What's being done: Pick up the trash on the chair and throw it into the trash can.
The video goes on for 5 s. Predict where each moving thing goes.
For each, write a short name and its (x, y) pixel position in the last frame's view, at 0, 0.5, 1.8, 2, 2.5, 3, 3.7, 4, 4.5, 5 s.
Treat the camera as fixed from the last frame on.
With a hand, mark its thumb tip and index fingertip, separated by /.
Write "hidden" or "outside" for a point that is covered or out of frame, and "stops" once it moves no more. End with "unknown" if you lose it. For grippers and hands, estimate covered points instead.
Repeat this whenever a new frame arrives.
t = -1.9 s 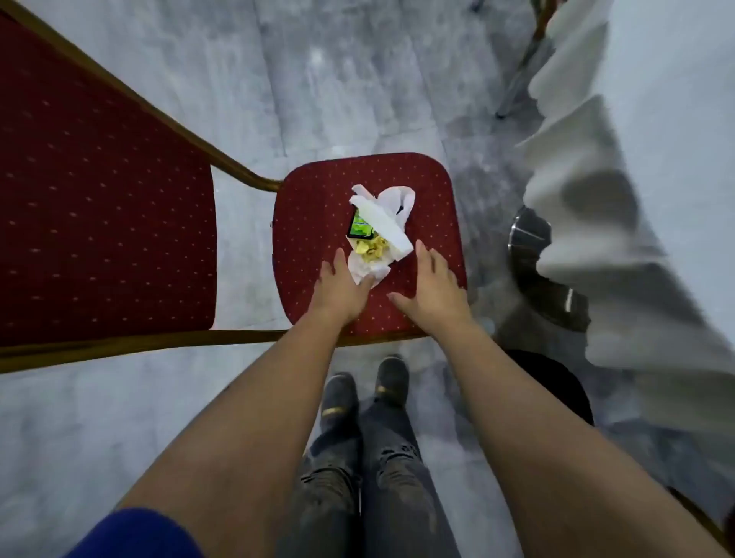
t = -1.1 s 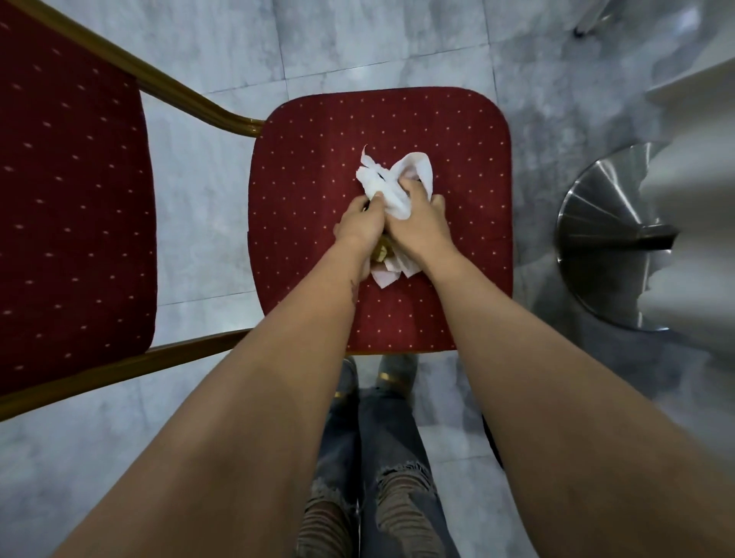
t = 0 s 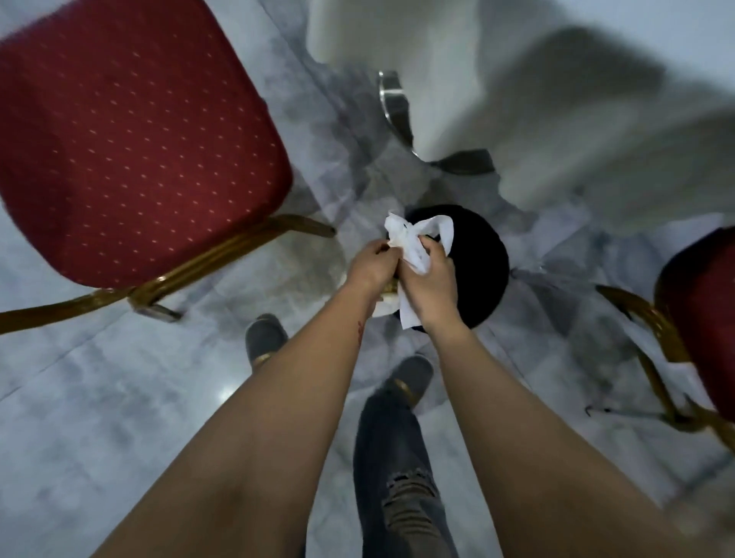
white tissues with green packet and food scraps: (410, 255) (436, 277) (422, 266) (422, 266) (422, 266) (422, 266) (422, 266) hidden hidden hidden
white tissues with crumpled yellow paper: hidden hidden outside outside outside outside (520, 291) (462, 277) (440, 280) (428, 274)
left hand: (402, 253)/(404, 248) (441, 252)/(436, 258) outside outside outside outside (568, 279)/(559, 263) (492, 264)/(481, 255) (456, 258)/(446, 252) (467, 298)/(435, 266)
right hand: (396, 255)/(408, 243) (451, 265)/(459, 254) outside outside outside outside (569, 299)/(579, 267) (491, 287)/(499, 254) (470, 282)/(477, 247) (500, 302)/(515, 264)

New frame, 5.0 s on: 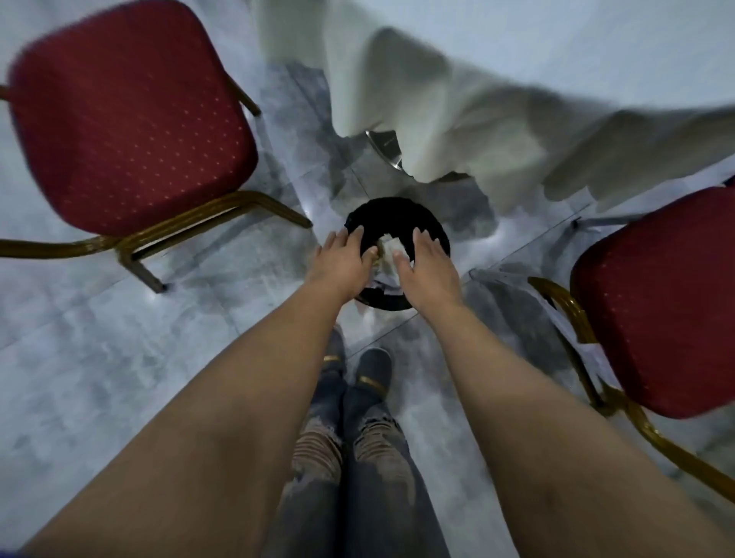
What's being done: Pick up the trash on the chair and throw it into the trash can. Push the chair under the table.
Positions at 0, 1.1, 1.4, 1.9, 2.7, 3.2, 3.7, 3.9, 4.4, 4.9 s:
red padded chair with gold frame: (129, 124) (129, 124) (129, 124) (129, 124) (158, 107) (225, 75) (284, 61) (292, 61) (300, 53) (275, 81)
left hand: (370, 245)/(354, 224) outside outside outside outside outside outside outside outside outside
right hand: (397, 251)/(418, 227) outside outside outside outside outside outside outside outside outside

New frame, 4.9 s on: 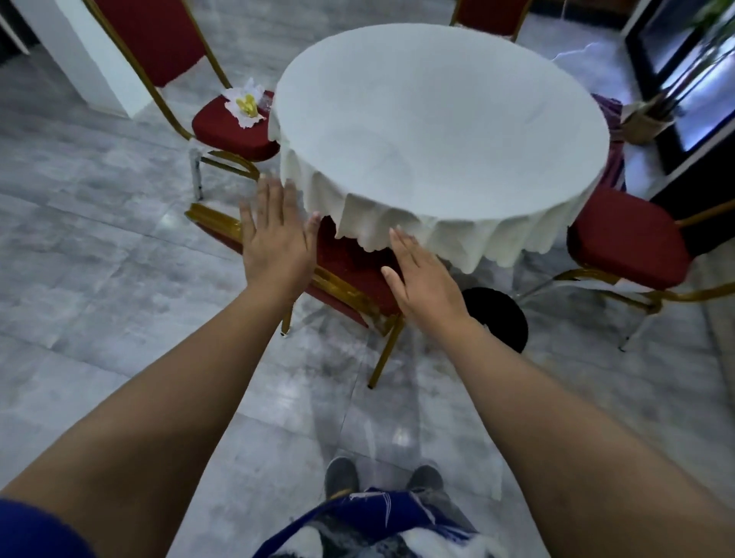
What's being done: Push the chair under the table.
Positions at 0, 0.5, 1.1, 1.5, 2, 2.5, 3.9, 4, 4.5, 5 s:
red padded chair with gold frame: (634, 239) (634, 239) (634, 239) (634, 239) (634, 239) (691, 224) (598, 204) (589, 204) (571, 202) (554, 203)
left hand: (312, 213)/(281, 180) (557, 269)/(533, 239) outside outside outside outside outside outside outside outside
right hand: (385, 266)/(393, 231) (622, 293)/(643, 276) outside outside outside outside outside outside outside outside

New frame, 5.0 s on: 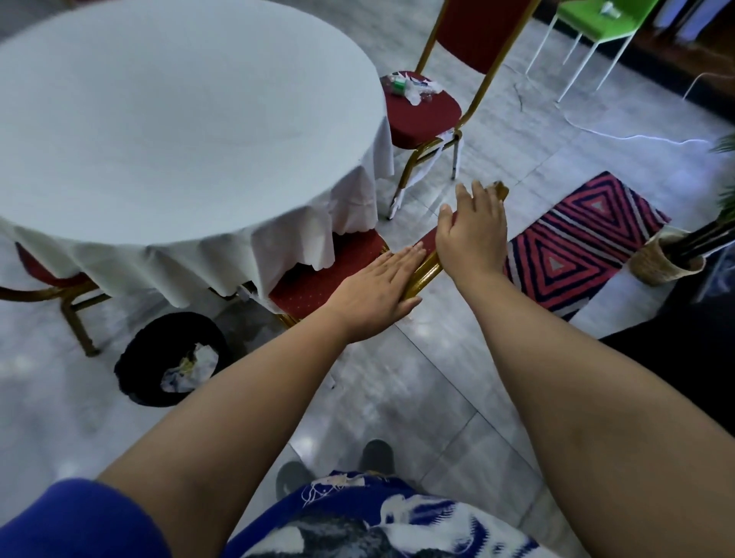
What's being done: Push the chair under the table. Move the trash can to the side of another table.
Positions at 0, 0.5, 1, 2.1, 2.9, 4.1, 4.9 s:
round black trash can: (172, 359) (172, 359) (172, 359) (161, 356) (163, 361) (404, 464) (561, 297)
left hand: (422, 292)/(422, 242) (422, 294)/(418, 244) (282, 309)/(260, 274) (128, 370)/(111, 374) (98, 353)/(104, 371) (364, 385)/(358, 406) (531, 221)/(503, 252)
right hand: (449, 206)/(465, 186) (448, 208)/(459, 184) (324, 257)/(336, 225) (185, 358)/(205, 343) (200, 354)/(214, 349) (489, 526)/(482, 519) (638, 313)/(630, 321)

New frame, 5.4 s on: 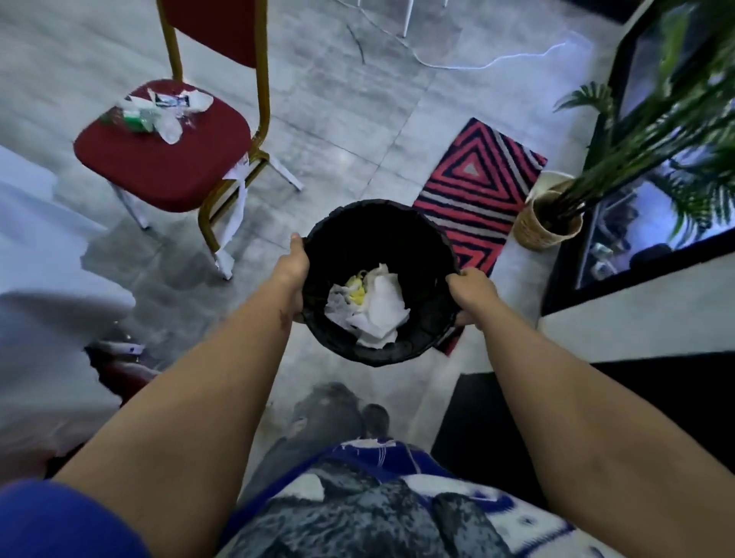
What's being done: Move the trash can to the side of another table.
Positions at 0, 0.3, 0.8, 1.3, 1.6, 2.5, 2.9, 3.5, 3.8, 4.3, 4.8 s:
round black trash can: (380, 282) (372, 178) (372, 30) outside outside outside outside outside outside outside (8, 172)
left hand: (296, 232)/(312, 265) (296, 122)/(316, 163) outside/(329, 15) outside outside outside outside outside outside outside/(5, 153) (21, 177)/(44, 188)
right hand: (451, 281)/(450, 285) (433, 168)/(439, 166) (423, 25)/(422, 36) outside outside outside outside outside outside outside outside

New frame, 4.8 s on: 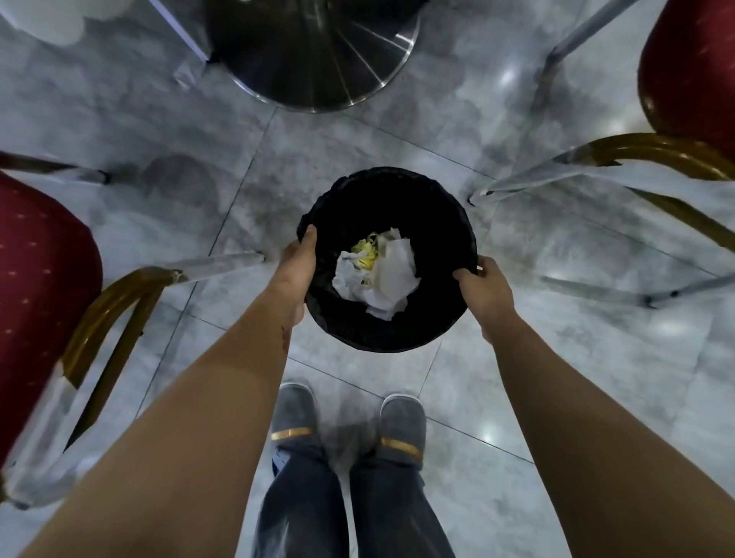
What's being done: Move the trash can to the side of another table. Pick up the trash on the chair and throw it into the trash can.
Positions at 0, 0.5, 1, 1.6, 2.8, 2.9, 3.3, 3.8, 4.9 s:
green-capped plastic bottle with tissues and dark packet: outside outside outside outside outside outside (367, 286) (383, 278) (596, 209)
left hand: (311, 221)/(316, 235) (286, 274)/(247, 250) outside outside outside outside/(7, 306) (345, 275)/(332, 293) (365, 263)/(368, 272) outside
right hand: (461, 272)/(470, 260) (423, 292)/(451, 251) outside outside outside outside/(3, 310) (357, 312)/(390, 298) (389, 259)/(420, 263) outside

